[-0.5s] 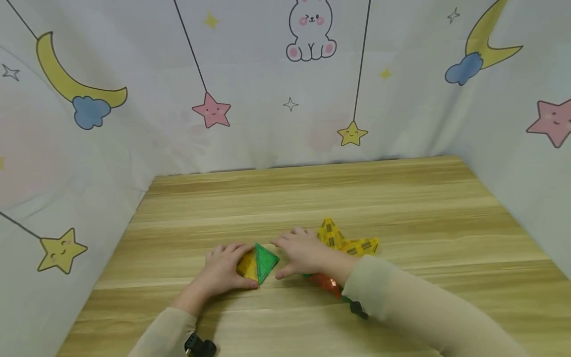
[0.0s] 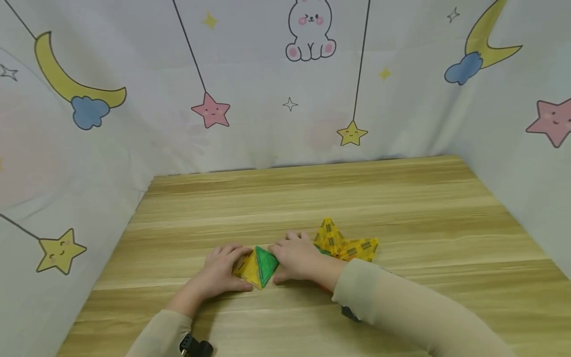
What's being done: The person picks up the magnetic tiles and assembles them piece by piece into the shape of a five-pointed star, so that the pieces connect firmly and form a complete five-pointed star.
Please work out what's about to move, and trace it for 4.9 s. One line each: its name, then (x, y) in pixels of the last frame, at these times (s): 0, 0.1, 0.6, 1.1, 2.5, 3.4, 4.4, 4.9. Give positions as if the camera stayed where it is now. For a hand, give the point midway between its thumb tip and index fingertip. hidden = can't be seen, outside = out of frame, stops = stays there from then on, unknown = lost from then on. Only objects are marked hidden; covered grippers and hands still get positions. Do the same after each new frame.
small green and yellow magnetic tile pyramid: (258, 267) (257, 267) (258, 268) (257, 267) (253, 272) (255, 269) (286, 280) (290, 282)
left hand: (250, 266) (250, 266) (251, 266) (250, 266) (249, 267) (247, 251) (272, 271) (275, 274)
right hand: (265, 264) (264, 264) (261, 264) (261, 261) (252, 265) (258, 256) (300, 229) (315, 217)

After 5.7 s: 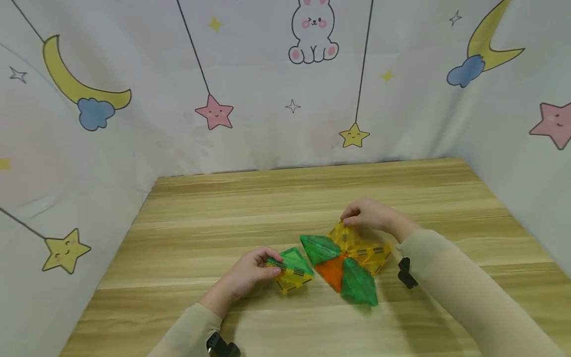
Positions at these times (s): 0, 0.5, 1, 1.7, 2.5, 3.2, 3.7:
small green and yellow magnetic tile pyramid: (291, 271) (285, 264) (282, 261) (284, 259) (285, 255) stops
large green, yellow and orange magnetic tile star assembly: (346, 258) (323, 261) (317, 261) stops
left hand: (277, 264) (271, 258) (270, 256) (272, 249) (268, 244) stops
right hand: (336, 221) (337, 228) (334, 232) (337, 237) stops

